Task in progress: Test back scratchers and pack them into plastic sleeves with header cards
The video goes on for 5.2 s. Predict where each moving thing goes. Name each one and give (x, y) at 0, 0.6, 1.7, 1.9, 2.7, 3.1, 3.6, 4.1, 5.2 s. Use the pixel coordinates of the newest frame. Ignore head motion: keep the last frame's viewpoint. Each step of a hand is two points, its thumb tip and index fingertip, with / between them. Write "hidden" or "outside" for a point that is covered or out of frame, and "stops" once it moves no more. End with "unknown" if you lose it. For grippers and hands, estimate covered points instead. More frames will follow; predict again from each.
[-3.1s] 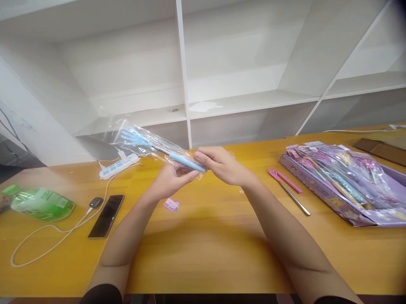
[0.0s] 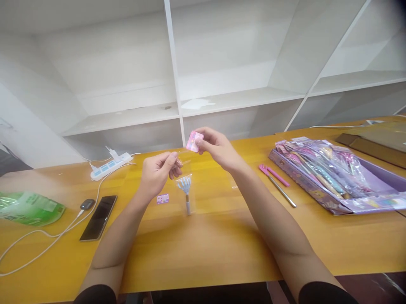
blue back scratcher in clear sleeve: (187, 193) (186, 191) (185, 193) (184, 194) (182, 193) (184, 190) (188, 181) (185, 181) (183, 179)
pink header card: (194, 141) (183, 156) (175, 169) (177, 171) (178, 171) (183, 169) (185, 157) (183, 157) (181, 156)
left hand: (178, 153)/(179, 168) (174, 151)/(186, 160) (174, 151)/(189, 167) (174, 150)/(191, 164) (176, 151)/(191, 158) (178, 154)/(194, 159) (193, 159)/(196, 160) (190, 163)/(194, 162) (188, 162)/(193, 158)
right hand: (194, 140)/(191, 137) (190, 152)/(187, 151) (182, 165)/(178, 167) (184, 166)/(178, 168) (185, 166)/(181, 165) (185, 157)/(187, 158) (189, 152)/(189, 156) (191, 158)/(190, 164) (183, 156)/(182, 145)

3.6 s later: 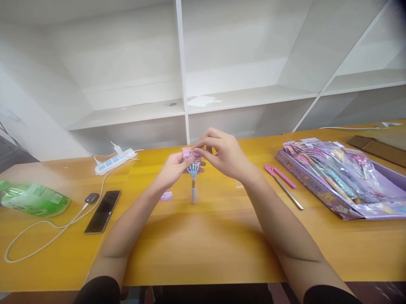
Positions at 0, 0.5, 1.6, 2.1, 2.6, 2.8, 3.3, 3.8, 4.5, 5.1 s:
blue back scratcher in clear sleeve: (193, 179) (191, 179) (189, 177) (192, 182) (192, 183) (192, 181) (193, 182) (193, 181) (186, 170) (317, 150)
pink header card: (191, 155) (189, 154) (188, 152) (191, 155) (194, 158) (194, 157) (194, 157) (194, 157) (173, 142) (286, 123)
left hand: (200, 156)/(201, 158) (197, 160)/(200, 159) (195, 159)/(200, 155) (199, 169)/(201, 161) (201, 171)/(202, 173) (200, 167)/(202, 166) (201, 169)/(203, 165) (199, 168)/(201, 164) (183, 146)/(184, 143) (180, 148)/(184, 147)
right hand: (196, 149)/(196, 153) (197, 156)/(196, 162) (191, 153)/(189, 142) (187, 158)/(189, 155) (180, 167)/(186, 161) (183, 163)/(185, 158) (189, 163)/(185, 159) (195, 164)/(184, 158) (190, 184)/(191, 180) (318, 163)/(323, 163)

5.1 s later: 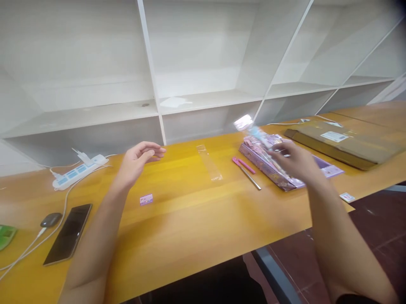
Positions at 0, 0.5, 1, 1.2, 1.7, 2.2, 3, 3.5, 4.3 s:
blue back scratcher in clear sleeve: (265, 143) (268, 151) hidden hidden hidden hidden hidden hidden hidden
pink claw back scratcher with metal shaft: (247, 173) (247, 173) (231, 164) (223, 159) (180, 141) (186, 152) (205, 133) (209, 127) (220, 122)
pink handle grip: (246, 166) (246, 166) (227, 153) (217, 147) (179, 128) (183, 171) (154, 152) (162, 154) (154, 153)
left hand: (156, 150)/(160, 148) (162, 154)/(166, 154) (166, 157)/(169, 158) (171, 161)/(173, 162) (197, 180)/(196, 173) (200, 178)/(197, 176) (159, 151)/(163, 150) (162, 155)/(168, 148) (154, 155)/(165, 149)

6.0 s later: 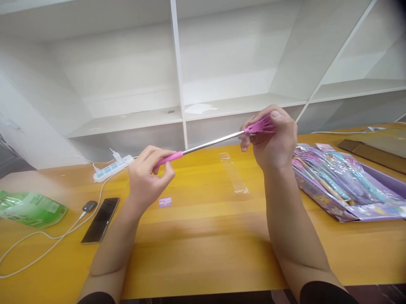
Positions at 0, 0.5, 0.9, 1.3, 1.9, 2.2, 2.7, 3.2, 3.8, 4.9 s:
pink claw back scratcher with metal shaft: (228, 137) (227, 137) (223, 138) (220, 141) (224, 143) (220, 145) (211, 148) (202, 153) (200, 154) (189, 155)
pink handle grip: (166, 159) (167, 161) (165, 160) (168, 162) (172, 163) (166, 161) (165, 163) (167, 165) (167, 165) (156, 166)
left hand: (165, 164)/(177, 156) (166, 164)/(177, 158) (165, 164)/(175, 158) (169, 165)/(179, 159) (171, 166)/(183, 160) (166, 164)/(176, 158) (168, 165)/(179, 159) (170, 166)/(181, 161) (171, 165)/(181, 161) (169, 165)/(168, 164)
right hand: (268, 112)/(255, 126) (264, 111)/(253, 126) (252, 116)/(246, 128) (247, 118)/(240, 131) (248, 118)/(241, 134) (239, 125)/(237, 139) (222, 136)/(229, 142) (206, 148)/(215, 148) (203, 151)/(211, 149) (210, 149)/(210, 149)

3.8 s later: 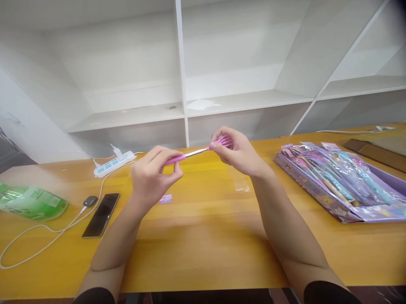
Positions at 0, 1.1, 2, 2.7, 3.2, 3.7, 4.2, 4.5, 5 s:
pink claw back scratcher with metal shaft: (202, 150) (191, 151) (186, 157) (187, 154) (190, 145) (196, 132) (207, 129) (208, 129) (212, 127)
pink handle grip: (168, 161) (156, 162) (147, 166) (147, 161) (144, 155) (123, 145) (109, 142) (104, 144) (91, 143)
left hand: (172, 161)/(183, 158) (170, 161)/(169, 161) (181, 159)/(180, 160) (177, 156)/(178, 157) (170, 150)/(171, 152) (149, 142)/(151, 142) (131, 139)/(131, 141) (126, 139)/(125, 140) (117, 139)/(115, 141)
right hand: (205, 148)/(214, 146) (213, 145)/(213, 146) (194, 154)/(190, 160) (202, 149)/(198, 156) (215, 139)/(206, 145) (244, 125)/(235, 129) (283, 119)/(274, 122) (289, 119)/(281, 121) (307, 121)/(298, 118)

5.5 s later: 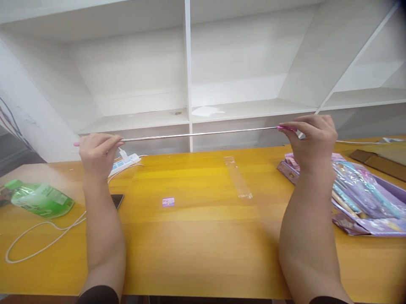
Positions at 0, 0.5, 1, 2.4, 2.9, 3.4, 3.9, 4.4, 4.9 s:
pink claw back scratcher with metal shaft: (204, 133) (204, 134) (208, 136) (197, 150) (194, 158) (192, 158) (192, 157) (192, 155) (195, 144)
pink handle grip: (97, 143) (100, 143) (125, 147) (147, 158) (163, 165) (162, 165) (161, 162) (161, 158) (145, 150)
left hand: (123, 140)/(121, 141) (124, 141)/(122, 142) (146, 144)/(147, 145) (175, 155)/(176, 157) (188, 160)/(188, 162) (187, 160)/(186, 162) (185, 158)/(185, 160) (184, 157)/(183, 158) (166, 148)/(168, 149)
right hand: (283, 127)/(280, 126) (276, 127)/(276, 129) (262, 128)/(263, 131) (214, 145)/(210, 150) (205, 152)/(202, 160) (199, 154)/(200, 159) (197, 154)/(203, 159) (198, 153)/(202, 157) (216, 140)/(220, 145)

